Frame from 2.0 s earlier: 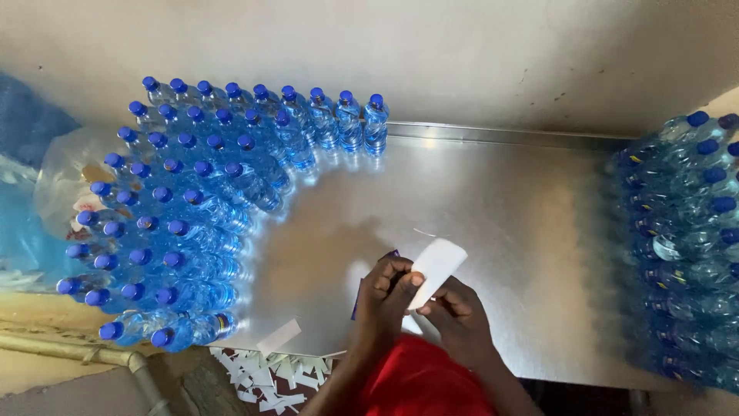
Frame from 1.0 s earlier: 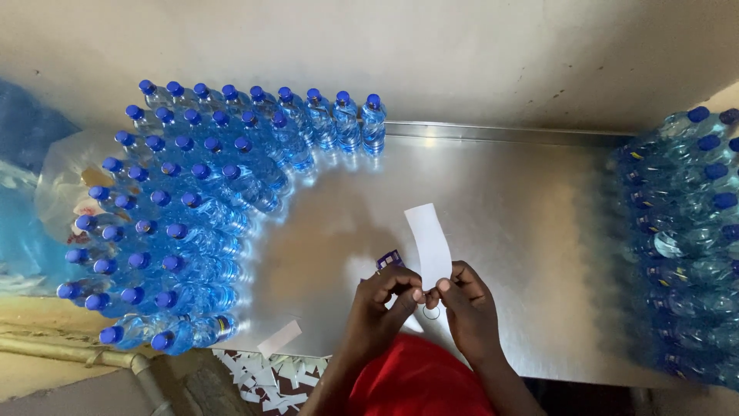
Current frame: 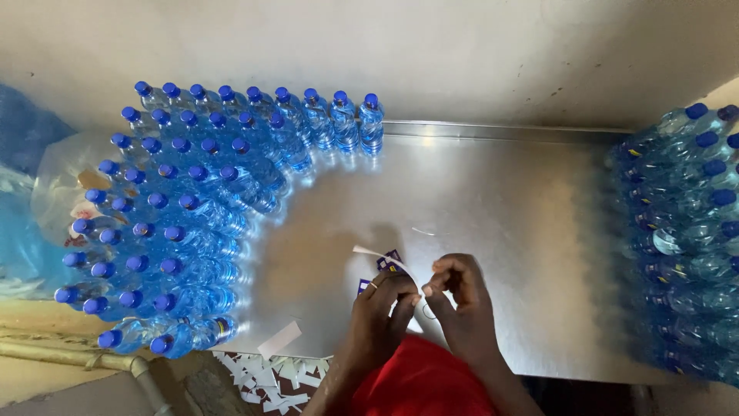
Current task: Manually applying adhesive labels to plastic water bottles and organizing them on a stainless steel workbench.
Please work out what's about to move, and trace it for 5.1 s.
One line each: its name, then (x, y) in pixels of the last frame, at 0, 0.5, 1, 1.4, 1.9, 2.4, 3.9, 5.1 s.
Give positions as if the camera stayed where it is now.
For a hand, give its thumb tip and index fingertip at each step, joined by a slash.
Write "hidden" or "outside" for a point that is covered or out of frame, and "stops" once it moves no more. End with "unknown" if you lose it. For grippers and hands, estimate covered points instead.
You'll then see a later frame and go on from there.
purple adhesive label: (390, 261) (392, 283) (335, 286) (368, 266) (365, 259) (379, 264) (392, 250) (441, 233)
left hand: (411, 295)/(412, 299) (364, 309)/(370, 301) (316, 312)/(317, 306) (346, 292)/(359, 279) (376, 273)/(375, 258) (386, 289)/(386, 277) (391, 279)/(391, 275) (286, 288)/(286, 277)
right hand: (426, 286)/(435, 269) (458, 249)/(452, 258) (383, 279)/(380, 285) (385, 281)/(390, 262) (385, 276)/(389, 282) (396, 289)/(396, 290) (412, 273)/(415, 287) (440, 256)/(440, 249)

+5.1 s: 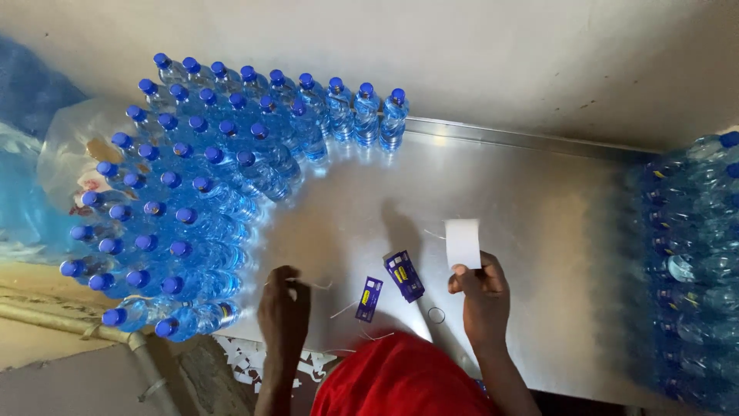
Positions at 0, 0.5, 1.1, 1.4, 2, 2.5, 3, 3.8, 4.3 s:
purple adhesive label: (463, 244) (371, 264) (403, 256) (404, 271) (362, 266) (344, 265) (343, 262) stops
water bottle with blue cap: (267, 180) (267, 180) (267, 180) (259, 172) (338, 236) (332, 232) (331, 230) stops
left hand: (297, 284)/(297, 272) (377, 275)/(364, 236) (312, 218)/(286, 203) (275, 166)/(238, 169) (347, 236)/(335, 242) (333, 258)/(332, 261) (332, 251)/(331, 264) (322, 247)/(324, 251) (320, 246)/(322, 253)
right hand: (461, 267)/(461, 260) (402, 290)/(391, 273) (417, 252)/(427, 241) (418, 259)/(420, 255) (366, 261)/(375, 262) (352, 252)/(358, 256) (353, 247)/(361, 256) (349, 249)/(354, 253) (349, 236)/(348, 245)

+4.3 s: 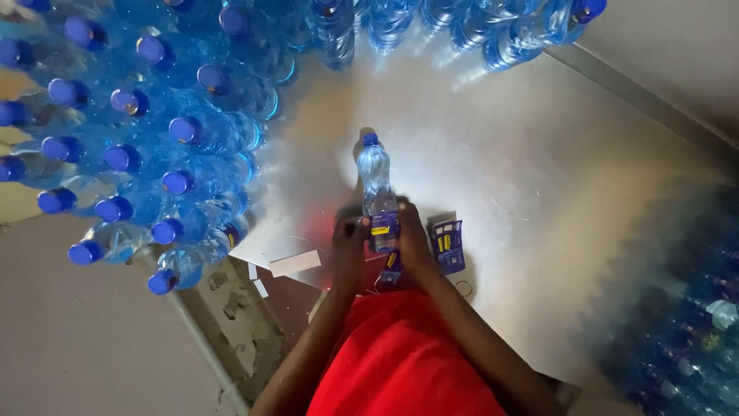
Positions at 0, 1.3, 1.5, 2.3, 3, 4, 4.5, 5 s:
purple adhesive label: (383, 230) (590, 377) (624, 386) (713, 222) hidden hidden hidden hidden
water bottle with blue cap: (376, 191) (613, 399) outside outside hidden hidden hidden hidden
left hand: (368, 211)/(367, 220) (404, 270)/(397, 246) (383, 265)/(375, 251) (361, 246)/(359, 239) (350, 243)/(349, 233) (348, 319)/(351, 298) (364, 316)/(372, 294) (307, 320)/(298, 310)
right hand: (402, 200)/(393, 200) (597, 393)/(601, 388) (648, 397)/(643, 412) outside unknown

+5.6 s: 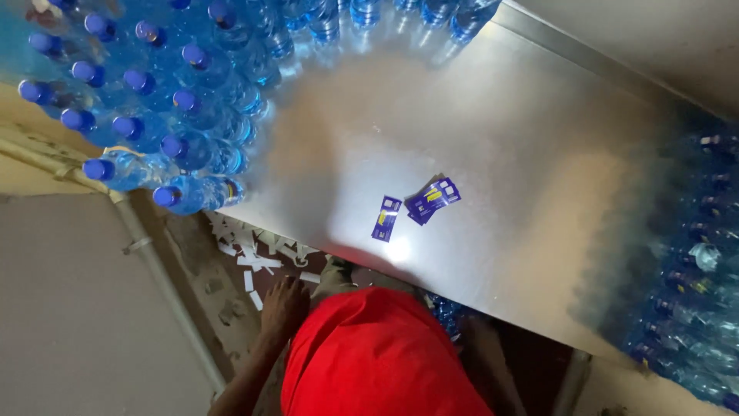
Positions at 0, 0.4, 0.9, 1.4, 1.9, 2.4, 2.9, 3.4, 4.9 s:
purple adhesive label: (386, 218) (386, 218) (400, 231) (403, 228) (429, 234) (423, 238) (445, 248) (432, 230) (361, 208)
left hand: (306, 289)/(303, 286) (364, 240)/(360, 225) (392, 222)/(388, 222) (403, 223)/(391, 209) (447, 262)/(437, 231) (421, 232)/(416, 218) (431, 249)/(431, 245) (419, 248)/(419, 254) (274, 220)/(287, 222)
right hand: (459, 330)/(455, 336) (459, 203)/(466, 204) (394, 244)/(407, 221) (423, 224)/(423, 217) (439, 234)/(434, 241) (449, 226)/(447, 229) (459, 241)/(458, 241) (426, 244)/(438, 213) (374, 216)/(374, 209)

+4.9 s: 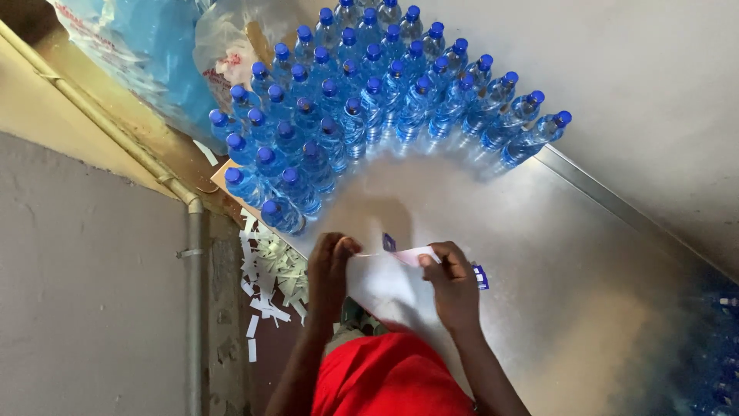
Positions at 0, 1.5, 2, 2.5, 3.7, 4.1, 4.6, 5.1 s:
purple adhesive label: (413, 254) outside (534, 395) (529, 371) (515, 250) (519, 248) (524, 240) (516, 240)
water bottle with blue cap: (284, 216) (645, 326) outside outside stops
water bottle with blue cap: (533, 141) (533, 141) (533, 141) (533, 141) (547, 211) (554, 201) (565, 190) (562, 193)
left hand: (347, 241)/(353, 247) (636, 337)/(639, 316) outside (535, 178)/(513, 156) (518, 234)/(507, 237) (518, 235)/(508, 237) (534, 223)/(527, 225) (524, 218)/(517, 226)
right hand: (426, 260)/(427, 255) outside unknown

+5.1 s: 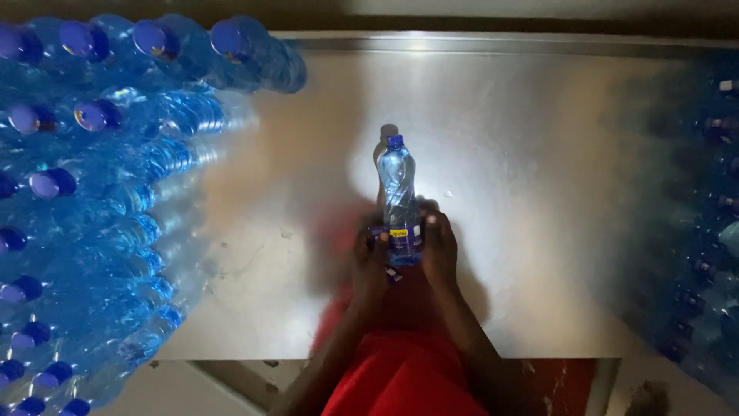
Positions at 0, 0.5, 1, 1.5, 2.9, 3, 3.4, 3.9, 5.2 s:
purple adhesive label: (400, 238) (417, 246) (431, 251) (582, 209) hidden hidden hidden hidden hidden
purple adhesive label: hidden hidden hidden hidden (378, 296) (379, 333) outside outside outside
water bottle with blue cap: (400, 199) (405, 218) (433, 219) (631, 231) outside stops
left hand: (387, 219)/(387, 229) (393, 232)/(389, 244) (427, 258)/(407, 215) (458, 275)/(459, 255) (354, 302)/(349, 288) (380, 333)/(386, 315) outside outside outside
right hand: (433, 213)/(420, 211) (429, 218)/(418, 225) (451, 241)/(435, 238) (608, 215)/(624, 214) (411, 303)/(413, 297) (415, 324)/(412, 320) outside outside outside

